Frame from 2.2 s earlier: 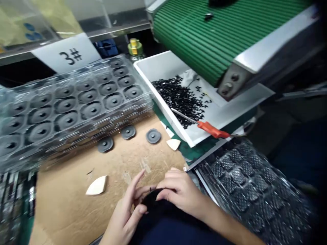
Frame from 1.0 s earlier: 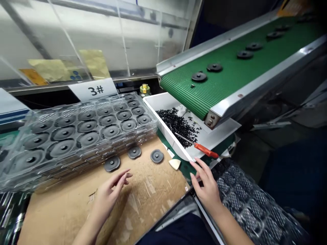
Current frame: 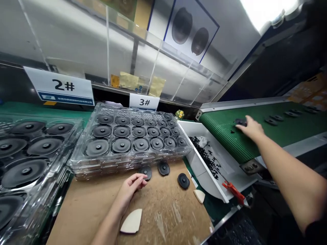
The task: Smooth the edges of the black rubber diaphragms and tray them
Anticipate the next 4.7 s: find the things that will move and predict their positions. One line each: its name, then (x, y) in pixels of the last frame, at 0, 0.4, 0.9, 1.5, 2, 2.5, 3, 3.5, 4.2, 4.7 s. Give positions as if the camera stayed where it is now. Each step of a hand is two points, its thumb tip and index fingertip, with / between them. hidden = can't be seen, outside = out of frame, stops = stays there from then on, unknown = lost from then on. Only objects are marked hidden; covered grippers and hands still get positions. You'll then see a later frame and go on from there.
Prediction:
black rubber diaphragm: (241, 123) (207, 197) (174, 218) (173, 217) outside outside outside outside outside outside
cream wedge-shaped sponge: (132, 222) (132, 222) (132, 222) (132, 222) (132, 222) (128, 227) outside (155, 227) (189, 224) outside
left hand: (145, 176)/(148, 177) (148, 178)/(149, 180) (136, 183)/(136, 182) outside/(126, 240) outside/(142, 237) outside outside outside/(148, 221) outside/(158, 218) outside
right hand: (238, 116)/(243, 112) (215, 202)/(200, 179) (178, 227)/(179, 202) (177, 226)/(177, 202) outside/(143, 243) (135, 227)/(128, 215) outside (171, 240)/(157, 233) (198, 233)/(185, 228) outside

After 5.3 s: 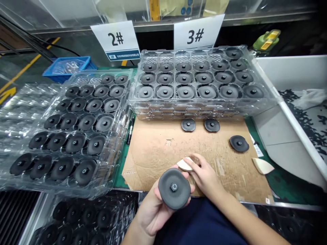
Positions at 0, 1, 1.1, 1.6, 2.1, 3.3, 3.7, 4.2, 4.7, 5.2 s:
black rubber diaphragm: (174, 188) (180, 176) (184, 185) (192, 186) (198, 194) hidden (190, 199) (184, 184) (175, 187) (193, 194)
cream wedge-shaped sponge: (185, 165) (177, 177) (188, 198) (206, 175) (207, 165) (187, 210) (180, 194) (195, 165) (175, 170) (193, 179)
left hand: (164, 189)/(174, 169) (181, 189)/(178, 164) (183, 194)/(179, 165) (186, 191)/(179, 163) (192, 201)/(192, 170) unknown
right hand: (191, 166)/(184, 159) (198, 195)/(181, 178) (206, 202)/(188, 189) (227, 189)/(199, 179) (214, 164)/(203, 154) (211, 213)/(188, 205) (207, 197)/(185, 196) (200, 169)/(191, 161) (193, 190)/(176, 170) (221, 185)/(195, 185)

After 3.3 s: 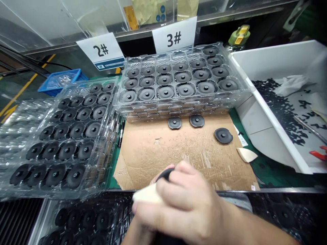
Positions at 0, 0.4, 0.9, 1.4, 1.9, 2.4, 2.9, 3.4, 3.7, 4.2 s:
black rubber diaphragm: hidden (164, 189) (158, 176) (150, 180) (164, 184) (174, 185) (176, 181) (174, 177) (167, 170) (161, 169)
cream wedge-shaped sponge: (147, 195) (142, 183) (177, 160) (141, 163) (154, 169) (198, 159) (177, 161) (180, 169) (166, 166) (190, 154)
right hand: (166, 196)/(151, 192) (164, 183)/(147, 184) (181, 163)/(172, 157) (155, 179)/(142, 163) (176, 172)/(156, 174) (202, 163)/(194, 152) (200, 186)/(183, 165) (209, 184)/(194, 165) (187, 176)/(170, 165) (191, 162)/(183, 148)

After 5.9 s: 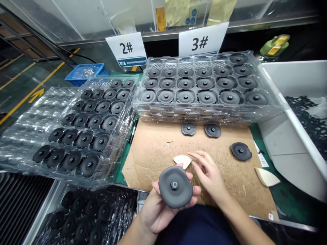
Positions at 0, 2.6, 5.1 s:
black rubber diaphragm: (175, 186) (86, 242) hidden
left hand: (157, 180)/(179, 168) outside (210, 219)/(217, 188)

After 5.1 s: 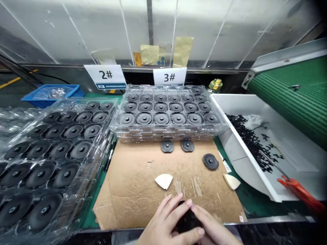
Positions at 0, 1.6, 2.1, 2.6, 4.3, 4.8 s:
black rubber diaphragm: (187, 219) hidden (171, 206) (166, 195) (138, 222) (156, 222)
cream wedge-shaped sponge: (164, 181) (144, 203) (169, 176) (182, 190) (165, 203) (162, 203)
right hand: (191, 201)/(174, 206) (161, 214)/(145, 209) (180, 179)/(168, 176) (186, 192)/(179, 183) (169, 196)/(159, 193) (168, 207)/(149, 210)

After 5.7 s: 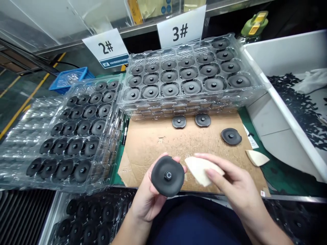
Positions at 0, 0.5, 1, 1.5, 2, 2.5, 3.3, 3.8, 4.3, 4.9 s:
black rubber diaphragm: (168, 176) (157, 170) (157, 188) (149, 188) (161, 192) (172, 191) (169, 174) (175, 180) (164, 190) (143, 182)
cream wedge-shaped sponge: (203, 170) (161, 185) (153, 167) (181, 173) (157, 174) (157, 176) (173, 193) (193, 177) (155, 184) (164, 158)
left hand: (163, 187)/(165, 157) (161, 180)/(160, 158) (153, 185)/(159, 160) (130, 192)/(154, 166) (148, 194)/(166, 176) (158, 188)/(176, 171) (166, 183)/(168, 158) (163, 193)/(170, 159) (153, 189)/(169, 166) (127, 188)/(150, 165)
right hand: (207, 171)/(198, 158) (163, 184)/(149, 174) (168, 177)/(151, 170) (184, 172)/(176, 164) (165, 183)/(152, 178) (181, 180)/(159, 181) (183, 202)/(166, 186) (203, 192)/(186, 175) (169, 185)/(152, 184) (169, 163)/(157, 154)

